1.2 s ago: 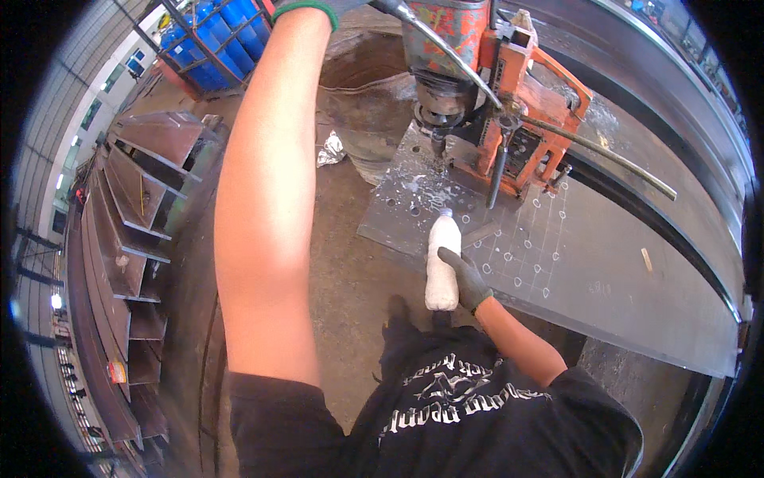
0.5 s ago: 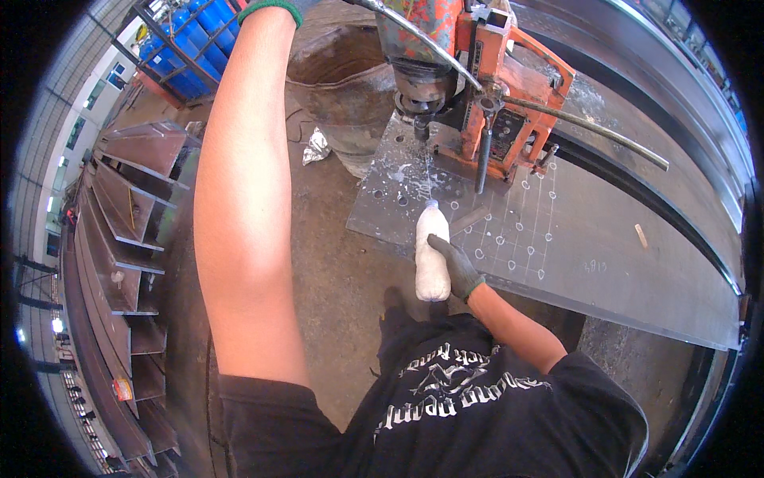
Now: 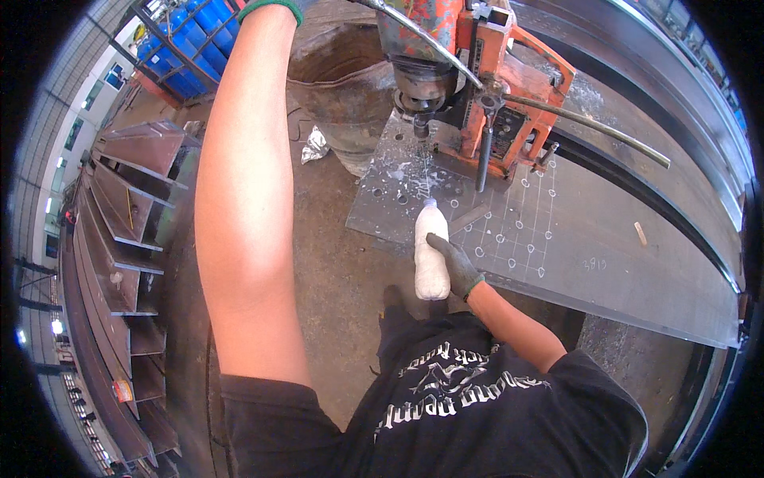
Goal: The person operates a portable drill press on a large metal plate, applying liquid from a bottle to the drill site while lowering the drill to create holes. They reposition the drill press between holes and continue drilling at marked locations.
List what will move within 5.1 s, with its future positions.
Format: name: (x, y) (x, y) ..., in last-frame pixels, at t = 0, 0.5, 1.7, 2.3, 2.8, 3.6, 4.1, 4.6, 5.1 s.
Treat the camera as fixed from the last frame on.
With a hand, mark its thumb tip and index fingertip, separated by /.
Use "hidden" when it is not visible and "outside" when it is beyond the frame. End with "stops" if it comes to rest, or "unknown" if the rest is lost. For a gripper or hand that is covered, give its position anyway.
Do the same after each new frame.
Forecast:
plastic bottle of white liquid: (431, 250) (431, 245) (431, 250) (432, 245) (430, 251) (431, 250) (455, 233) (461, 236) (464, 233)
right hand: (430, 237)/(421, 242) (428, 237)/(426, 230) (430, 236)/(422, 240) (430, 238)/(426, 232) (431, 236)/(422, 243) (429, 237)/(424, 239) (437, 246)/(459, 213) (444, 248)/(464, 222) (446, 246)/(467, 221)

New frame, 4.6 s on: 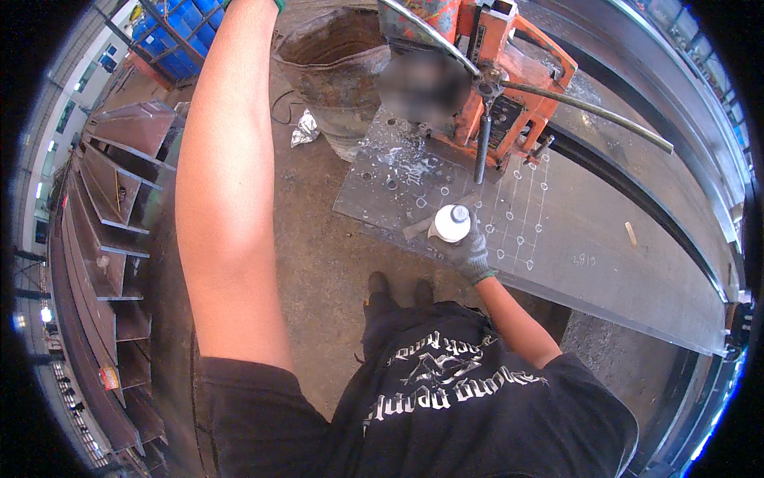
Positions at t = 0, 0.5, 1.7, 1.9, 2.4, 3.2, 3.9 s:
plastic bottle of white liquid: (451, 225) (454, 222) (401, 240) stops
three-spoke metal drill feed handle: (489, 84) (488, 83) (410, 70) stops
right hand: (433, 236)/(454, 211) (436, 234)/(457, 210) (396, 228)/(402, 230) (396, 227)/(403, 232) (396, 227)/(401, 229) (397, 226)/(399, 228) (394, 227)/(396, 232)

